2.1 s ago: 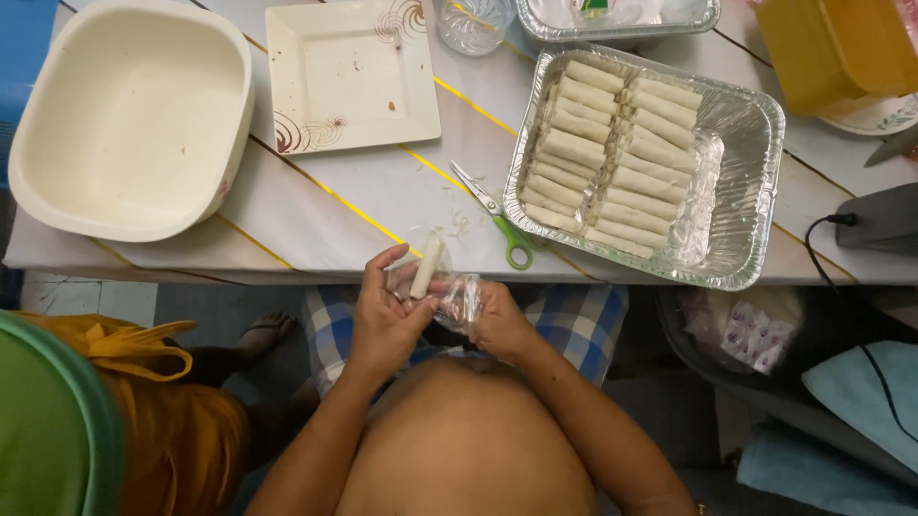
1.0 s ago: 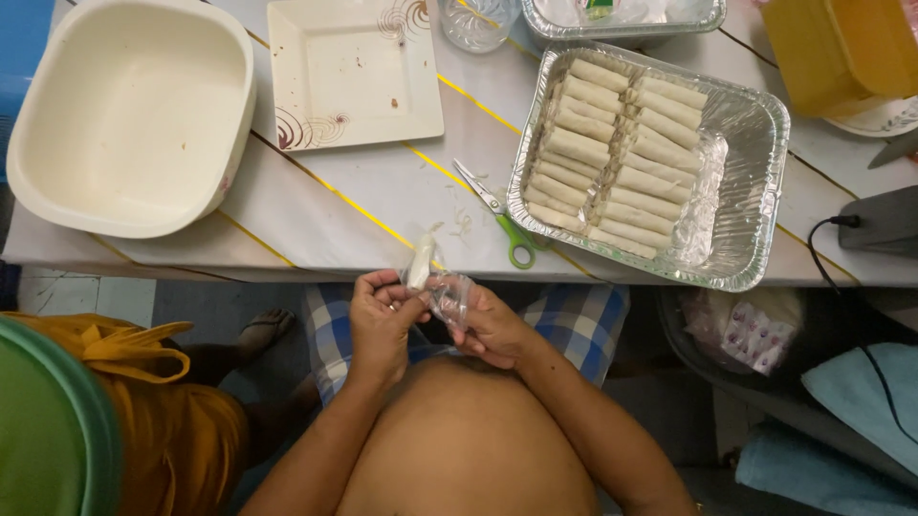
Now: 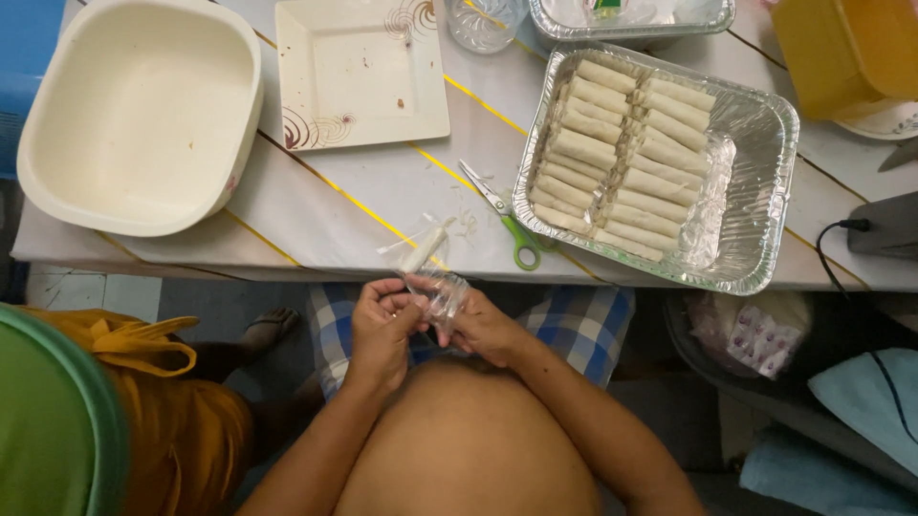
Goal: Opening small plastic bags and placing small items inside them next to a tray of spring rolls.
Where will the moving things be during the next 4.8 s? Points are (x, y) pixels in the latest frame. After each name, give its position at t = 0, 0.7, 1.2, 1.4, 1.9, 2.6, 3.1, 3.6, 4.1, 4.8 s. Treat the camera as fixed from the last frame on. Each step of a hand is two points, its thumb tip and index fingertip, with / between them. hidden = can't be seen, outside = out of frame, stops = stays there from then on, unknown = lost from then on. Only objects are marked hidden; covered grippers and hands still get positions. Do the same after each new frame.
small clear plastic bag: (435, 278) (433, 281) (430, 284) (428, 284) (423, 288) (417, 281) (409, 284) (424, 296) (438, 307) (448, 314)
white spring roll: (425, 248) (421, 252) (410, 255) (409, 261) (403, 261) (402, 259) (391, 259) (402, 285) (404, 298) (416, 312)
left hand: (423, 303)/(399, 285) (411, 288)/(412, 291) (419, 295)/(419, 301) (423, 297)/(423, 302) (435, 308)/(434, 310) (411, 289)/(419, 300) (410, 293)/(421, 296) (427, 311)/(428, 295) (422, 302)/(418, 280) (432, 304)/(431, 294)
right hand: (429, 305)/(412, 279) (433, 304)/(420, 275) (436, 304)/(413, 275) (435, 301)/(415, 280) (429, 313)/(406, 289) (421, 309)/(401, 280) (420, 308)/(395, 283) (424, 303)/(420, 301) (433, 322)/(438, 315) (440, 319)/(448, 326)

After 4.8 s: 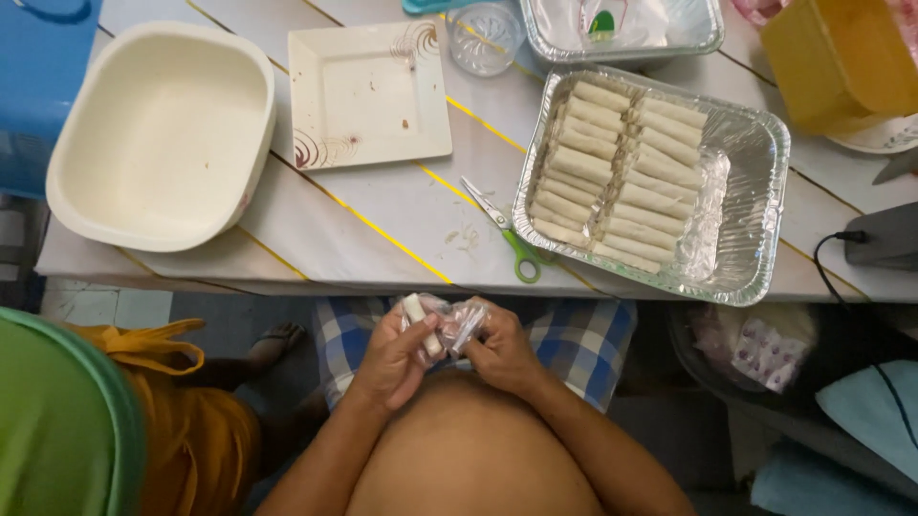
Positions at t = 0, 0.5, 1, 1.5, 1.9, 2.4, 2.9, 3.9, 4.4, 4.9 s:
small clear plastic bag: (452, 325) (446, 333) (453, 333) (452, 334) (452, 335) (451, 336) (450, 330) (452, 336) (457, 341) (477, 329)
white spring roll: (422, 324) (426, 328) (435, 327) (434, 329) (434, 330) (433, 331) (436, 326) (440, 333) (446, 329) (454, 325)
left hand: (437, 316)/(436, 307) (339, 274)/(358, 129) (428, 218)/(446, 173) (591, 239)/(638, 97) (816, 391)/(754, 231) unknown
right hand: (445, 330)/(452, 337) (442, 338)/(436, 340) (443, 340)/(446, 352) (454, 350)/(455, 360) (493, 297)/(483, 294) (452, 348)/(450, 353) (458, 343)/(457, 346) (456, 345)/(461, 351) (457, 346)/(460, 349) (466, 335)/(467, 341)

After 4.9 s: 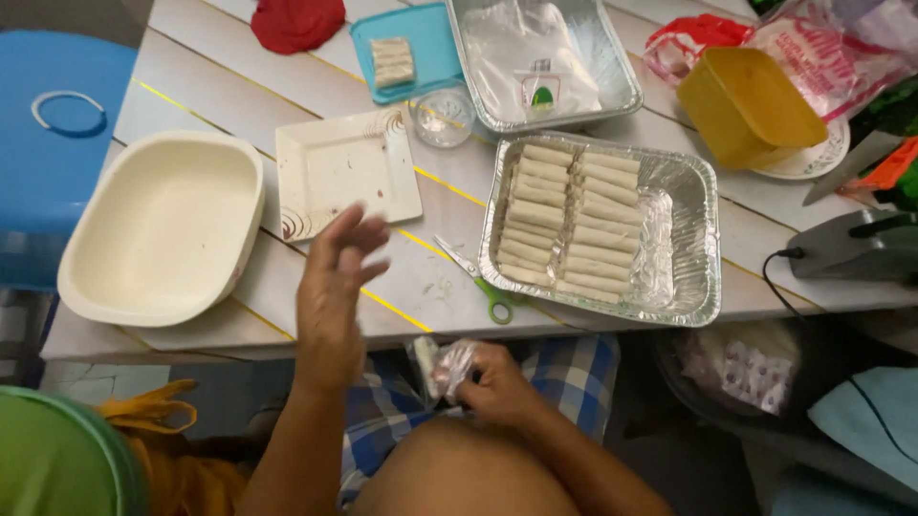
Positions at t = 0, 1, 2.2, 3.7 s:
small clear plastic bag: (448, 368) (457, 335) (454, 361) (400, 314)
white spring roll: (426, 367) (428, 325) (432, 347) (367, 289)
left hand: (359, 257)/(365, 213) (445, 349)/(427, 311) (424, 332)/(425, 336) (383, 288)/(356, 270)
right hand: (437, 375)/(440, 381) (459, 353)/(451, 342) (462, 372)/(438, 364) (418, 330)/(409, 307)

